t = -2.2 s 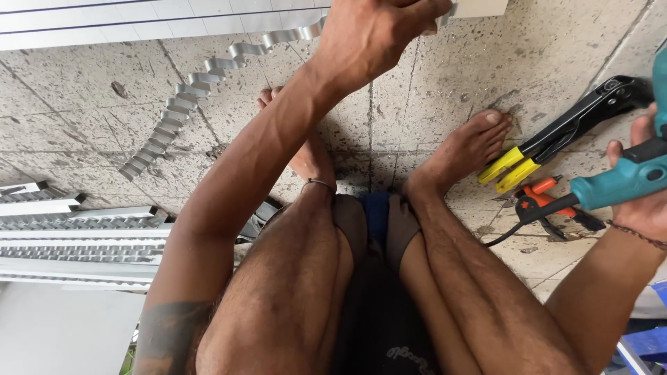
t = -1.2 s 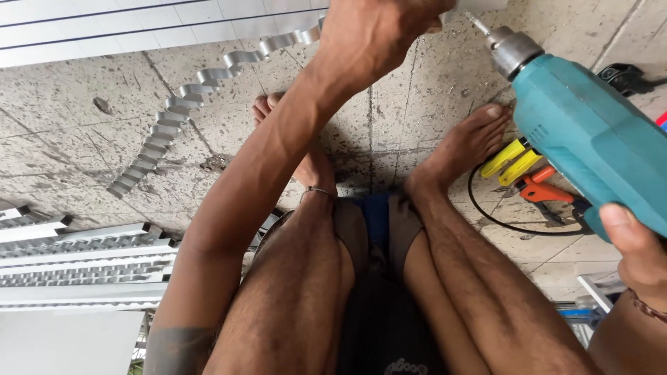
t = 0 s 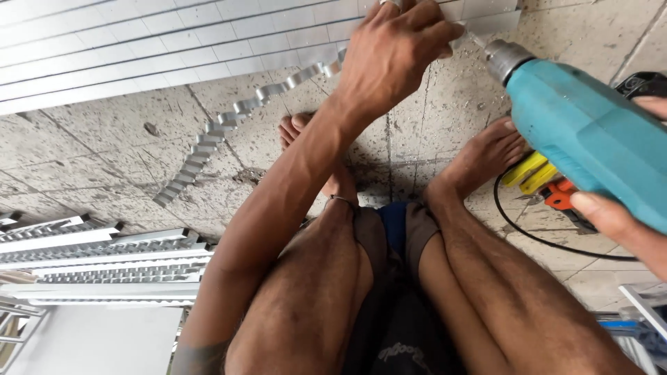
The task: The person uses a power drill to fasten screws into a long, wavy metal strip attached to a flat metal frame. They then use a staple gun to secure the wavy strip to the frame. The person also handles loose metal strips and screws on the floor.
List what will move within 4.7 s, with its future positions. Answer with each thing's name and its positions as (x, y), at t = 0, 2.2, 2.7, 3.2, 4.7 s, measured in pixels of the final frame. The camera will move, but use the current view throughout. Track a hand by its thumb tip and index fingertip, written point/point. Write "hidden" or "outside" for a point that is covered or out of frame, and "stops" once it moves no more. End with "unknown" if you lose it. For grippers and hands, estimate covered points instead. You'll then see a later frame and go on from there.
long wavy metal strip: (263, 94) (264, 102) (257, 99) (232, 104) (237, 132)
left hand: (451, 42)/(455, 27) (446, 41)/(455, 20) (437, 44)/(445, 28) (456, 57)/(469, 47) (454, 102)/(472, 69)

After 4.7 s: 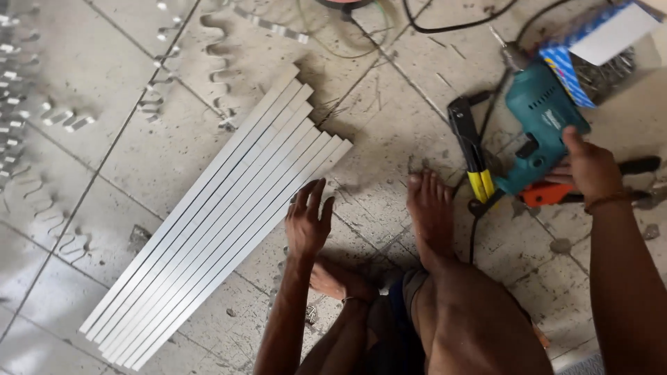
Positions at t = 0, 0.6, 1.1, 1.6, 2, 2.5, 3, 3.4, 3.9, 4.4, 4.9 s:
teal power drill: (542, 117) (507, 139) stops
black rivet gun with yellow grips: (471, 149) (471, 149) (471, 149) (471, 149) (471, 149) (471, 149) (448, 161) (341, 224) (335, 239) (306, 226) (378, 207)
small silver rivet: hidden hidden hidden hidden (358, 203) (352, 195) (288, 193) (214, 242) (222, 246) (206, 234) (290, 168)
left hand: (332, 197)/(324, 180) (339, 230)/(337, 216) (323, 252)/(321, 238) (333, 250)/(325, 226) (358, 223)/(345, 200) (357, 196)/(348, 181) (289, 200)/(277, 177) (213, 261)/(200, 226) (217, 263)/(204, 231) (194, 284)/(178, 244) (322, 226)/(275, 207)
right hand: (570, 136)/(560, 152) (557, 97)/(563, 81) (535, 88)/(543, 82) (425, 177)/(418, 167) (361, 201)/(364, 206) (446, 164)/(470, 131) (455, 181)/(432, 157) (346, 249)/(309, 239) (331, 259)/(305, 259) (316, 262)/(312, 213) (366, 237)/(348, 204)

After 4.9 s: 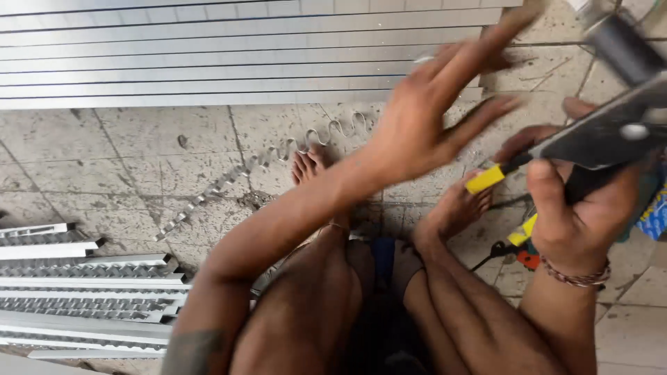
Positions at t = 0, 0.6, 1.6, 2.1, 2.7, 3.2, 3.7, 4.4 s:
black rivet gun with yellow grips: (584, 146) (492, 176) (458, 161) (464, 167) (468, 143) (451, 146) (435, 134) (438, 127)
long wavy metal strip: (261, 159) (283, 161) (288, 149) (252, 147) (240, 137) (251, 137) (256, 123) (319, 105)
small silver rivet: (575, 4) (468, 107) hidden hidden hidden hidden hidden hidden
left hand: (506, 113)/(504, 36) (431, 131)/(435, 120) (435, 115)/(432, 108) (442, 101)/(474, 86) (419, 97)/(449, 75) (415, 89)/(444, 74) (405, 84)/(427, 68) (429, 77)/(435, 64)
right hand: (539, 165)/(580, 111) (482, 176)/(485, 169) (452, 169)/(469, 158) (448, 180)/(452, 174) (472, 187)/(486, 190) (440, 173)/(455, 191) (425, 163)/(437, 180) (441, 157)/(459, 177)

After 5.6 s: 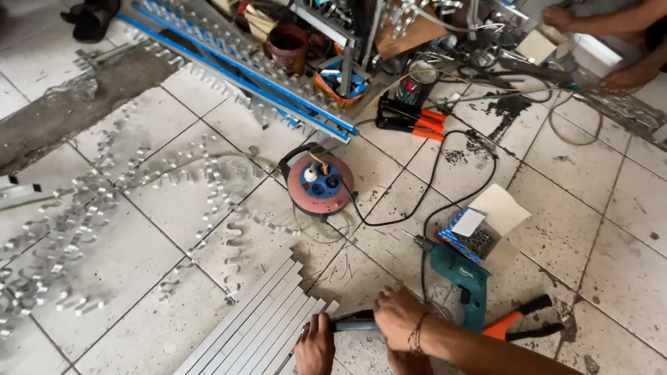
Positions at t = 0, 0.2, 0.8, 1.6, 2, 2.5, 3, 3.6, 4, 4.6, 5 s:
black rivet gun with yellow grips: (363, 321) (365, 327) (363, 334) (347, 342) (343, 345) (350, 334) (339, 321) (362, 340) (361, 357) (364, 346) (362, 346)
long wavy metal strip: hidden hidden (312, 332) (278, 356) stops
left hand: (326, 325)/(324, 320) (326, 327)/(324, 320) (335, 341)/(320, 341) (312, 302)/(335, 309) (307, 304)/(331, 311) (305, 299)/(333, 302) (326, 307)/(330, 313) (336, 302)/(346, 311) (336, 316)/(342, 329) (329, 304)/(346, 312) (329, 301)/(348, 314)
right hand: (388, 327)/(390, 311) (397, 337)/(388, 324) (380, 345)/(391, 342) (361, 370)/(378, 371) (351, 370)/outside (361, 354)/(372, 352) outside (368, 372)/outside outside outside outside

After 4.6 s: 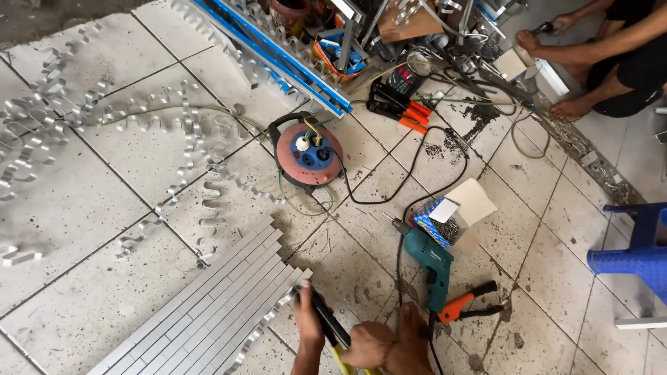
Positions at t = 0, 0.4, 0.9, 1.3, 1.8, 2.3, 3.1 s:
black rivet gun with yellow grips: (331, 325) (328, 324) (333, 318) (317, 318) (310, 320) (311, 317) (304, 319)
left hand: (301, 283)/(315, 291) (302, 280)/(320, 293) (304, 280)/(314, 291) (300, 277)/(307, 287) (289, 283)/(298, 290) (279, 282)/(298, 282) (271, 282)/(296, 280)
right hand: (346, 353)/(359, 354) (331, 350)/(337, 355) (347, 343)/(357, 340) (316, 350)/(325, 365) (321, 341)/(330, 341) (322, 347)/(337, 347) (313, 353)/(330, 351)

